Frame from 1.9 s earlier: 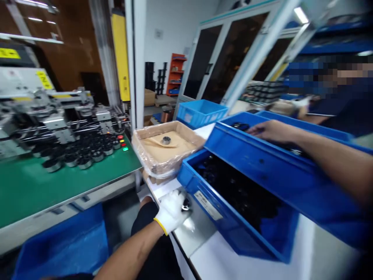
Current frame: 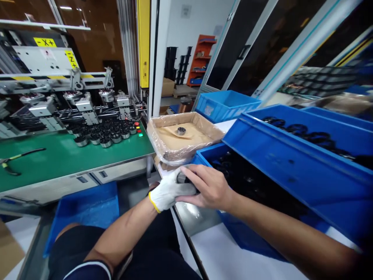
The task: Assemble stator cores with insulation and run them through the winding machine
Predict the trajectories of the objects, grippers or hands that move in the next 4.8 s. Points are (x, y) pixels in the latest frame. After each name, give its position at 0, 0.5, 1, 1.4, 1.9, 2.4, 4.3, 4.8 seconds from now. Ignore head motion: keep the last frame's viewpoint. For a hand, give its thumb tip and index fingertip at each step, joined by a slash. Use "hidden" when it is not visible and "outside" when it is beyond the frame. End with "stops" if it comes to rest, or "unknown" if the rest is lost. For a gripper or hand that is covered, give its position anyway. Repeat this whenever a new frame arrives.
silver stator core: (183, 177) (176, 179) (174, 177) (172, 180) (171, 178) (175, 177) (172, 173) (172, 181)
black plastic insulator ring: (189, 179) (185, 184) (183, 181) (180, 184) (179, 182) (181, 181) (176, 167) (178, 169)
right hand: (175, 194)/(178, 169) (190, 185)/(181, 180) (184, 190)/(185, 176) (185, 188)/(180, 177) (180, 194)/(179, 177) (186, 180)/(184, 177) (178, 182)/(178, 161) (176, 187)/(173, 172)

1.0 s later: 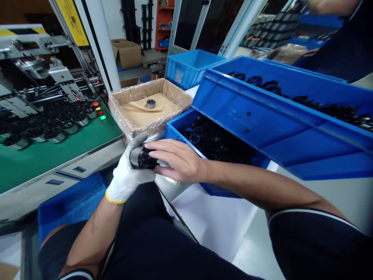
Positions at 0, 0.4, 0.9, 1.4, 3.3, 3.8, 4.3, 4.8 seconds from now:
silver stator core: (139, 158) (139, 161) (137, 159) (142, 157) (139, 153) (141, 162) (146, 161) (150, 159)
black plastic insulator ring: (149, 159) (149, 162) (147, 162) (150, 160) (143, 146) (145, 147) (147, 149) (150, 151)
left hand: (155, 173)/(144, 136) (155, 173)/(145, 139) (146, 164)/(143, 140) (153, 168)/(142, 139) (155, 155)/(141, 138) unknown
right hand: (153, 168)/(148, 155) (154, 166)/(144, 157) (149, 174)/(142, 158) (153, 157)/(151, 155) (148, 161)/(144, 138) (146, 166)/(142, 152) (148, 163)/(147, 149) (155, 164)/(152, 152)

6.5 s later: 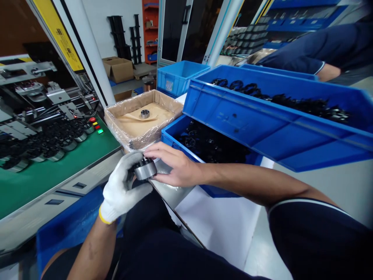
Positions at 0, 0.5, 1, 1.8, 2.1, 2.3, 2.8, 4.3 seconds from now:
silver stator core: (145, 170) (142, 171) (13, 171) hidden hidden hidden hidden hidden
silver stator core: (145, 114) (145, 114) (145, 114) (144, 109) (144, 108) (136, 93) (118, 153) (137, 161)
black plastic insulator ring: (144, 162) (140, 163) (11, 165) hidden hidden hidden hidden hidden
black plastic insulator ring: hidden hidden hidden hidden hidden hidden (175, 123) (141, 162)
left hand: (146, 178)/(141, 156) (146, 177)/(141, 161) (31, 168)/(13, 173) unknown
right hand: (149, 176)/(143, 159) (150, 177)/(139, 157) (150, 170)/(140, 148) unknown

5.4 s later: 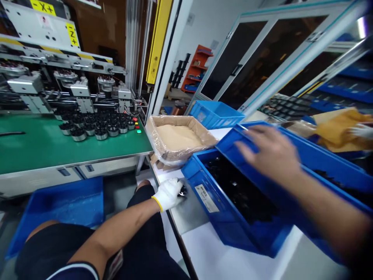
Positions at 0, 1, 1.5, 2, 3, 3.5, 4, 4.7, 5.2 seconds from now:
silver stator core: (182, 191) (183, 186) (187, 192) (177, 186) (173, 184) (172, 175) (183, 167) (186, 188) (180, 188)
black plastic insulator ring: (183, 189) (183, 184) (182, 190) (172, 187) (163, 181) hidden hidden hidden hidden
black plastic insulator ring: hidden hidden hidden (192, 185) (184, 187) (177, 182) (190, 167) (189, 178) (181, 180)
left hand: (184, 199)/(182, 186) (189, 198)/(189, 177) (193, 205)/(194, 184) (192, 200)/(184, 171) (181, 195)/(174, 168) unknown

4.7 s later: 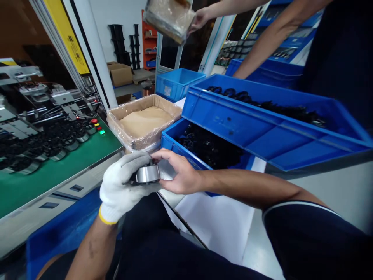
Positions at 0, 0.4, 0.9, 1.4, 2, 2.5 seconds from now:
silver stator core: (148, 173) (148, 174) (148, 179) (36, 172) hidden hidden
black plastic insulator ring: (149, 163) (147, 167) (148, 171) (34, 168) hidden hidden
left hand: (160, 183)/(152, 159) (163, 182)/(151, 158) (158, 183)/(149, 166) (47, 169)/(39, 166) (110, 128)/(105, 124) (153, 136)/(152, 130)
right hand: (154, 178)/(149, 158) (153, 175)/(147, 163) (155, 175)/(146, 170) (153, 177)/(142, 163) (149, 190)/(139, 176) (148, 184)/(140, 171)

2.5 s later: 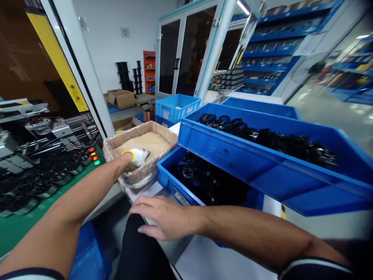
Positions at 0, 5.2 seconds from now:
right hand: (136, 235)/(128, 214) outside

